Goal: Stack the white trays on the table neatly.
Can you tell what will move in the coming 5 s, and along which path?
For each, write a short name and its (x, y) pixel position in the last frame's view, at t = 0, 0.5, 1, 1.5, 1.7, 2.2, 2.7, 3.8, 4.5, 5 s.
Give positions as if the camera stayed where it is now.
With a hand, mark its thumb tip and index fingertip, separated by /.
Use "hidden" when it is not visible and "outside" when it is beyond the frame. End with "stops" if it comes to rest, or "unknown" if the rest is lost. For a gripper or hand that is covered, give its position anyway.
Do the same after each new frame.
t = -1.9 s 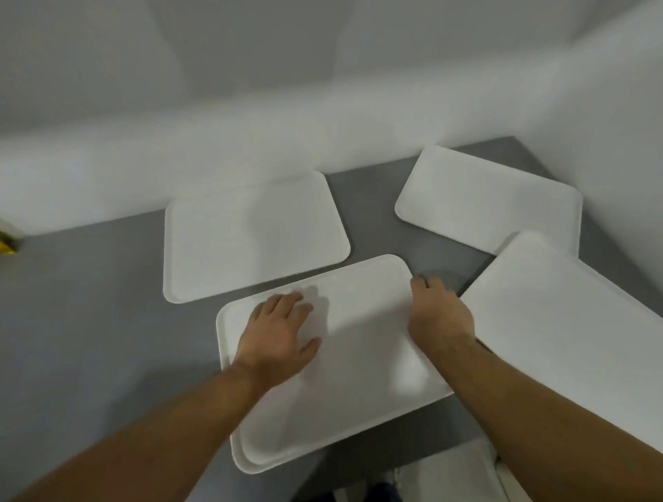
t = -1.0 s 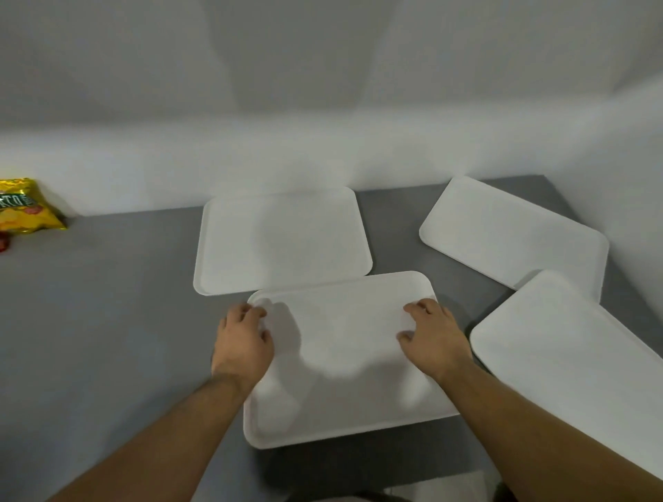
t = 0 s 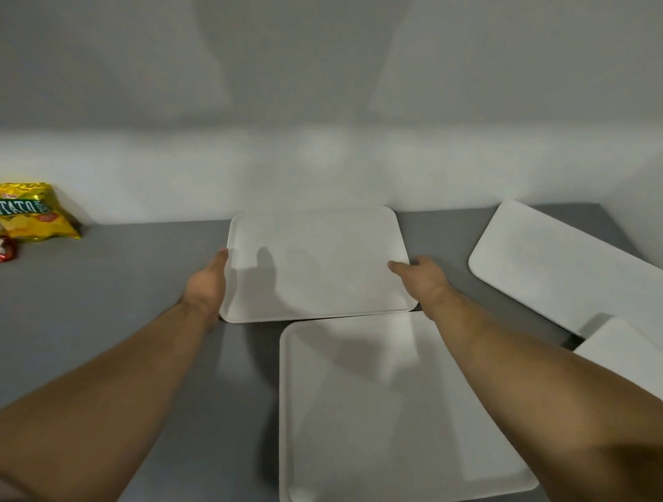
white rectangular tray: (316, 262) (338, 266) (401, 380) (407, 418) (409, 420) (403, 367) (415, 367) (475, 357) (475, 357) hidden
white rectangular tray: (634, 367) (634, 367) (634, 367) (634, 367) (634, 367) (634, 367) (634, 367) (660, 465) (596, 346) (416, 346)
left hand: (229, 248)/(235, 268) (244, 275)/(244, 282) (274, 384)/(285, 395) (286, 424)/(285, 403) (292, 428)/(286, 398) (295, 365)/(301, 352) (332, 364)/(318, 316) (628, 409)/(620, 362) (505, 317)/(504, 318) (314, 353)/(308, 332)
right hand: (389, 262)/(409, 264) (436, 257)/(440, 270) (491, 390)/(515, 369) (496, 431)/(525, 395) (485, 482)/(519, 402) (473, 449)/(489, 392) (517, 431)/(536, 396) outside outside (538, 371)/(531, 351)

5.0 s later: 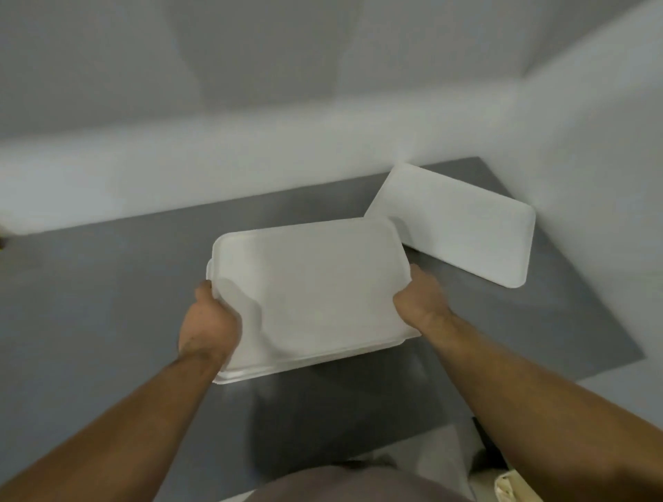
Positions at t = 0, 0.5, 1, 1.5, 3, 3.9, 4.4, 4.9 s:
white rectangular tray: (313, 292) (293, 295) (293, 301) (302, 302) (321, 286) (321, 286) hidden hidden
white rectangular tray: (456, 223) (456, 223) (456, 223) (456, 223) (493, 199) (322, 247) (288, 297) (285, 296)
left hand: (214, 307)/(211, 292) (203, 311)/(211, 293) (204, 320)/(214, 306) (226, 310)/(211, 278) (390, 218)/(369, 194) (207, 276)/(214, 273) (201, 322)/(210, 318) (212, 326)/(220, 313)
right hand: (401, 291)/(401, 278) (390, 299)/(396, 268) (398, 300)/(398, 273) (406, 297)/(403, 282) (541, 238)/(533, 238) (422, 250)/(419, 243) (408, 295)/(390, 276) (404, 296)/(388, 275)

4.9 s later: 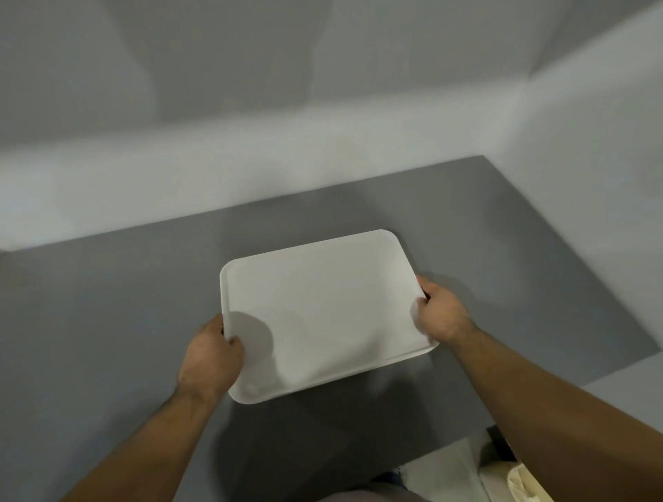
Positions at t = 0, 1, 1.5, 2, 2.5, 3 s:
white rectangular tray: (323, 313) (362, 285) (435, 230) (451, 202) (452, 193) (454, 192)
left hand: (232, 343)/(239, 329) (327, 364)/(307, 308) (409, 291)/(392, 245) (439, 253)/(415, 213) (446, 242)/(420, 206) (448, 249)/(423, 205)
right hand: (427, 302)/(408, 280) (444, 336)/(434, 318) (504, 274)/(503, 261) (518, 234)/(519, 225) (520, 219)/(520, 211) (511, 238)/(521, 205)

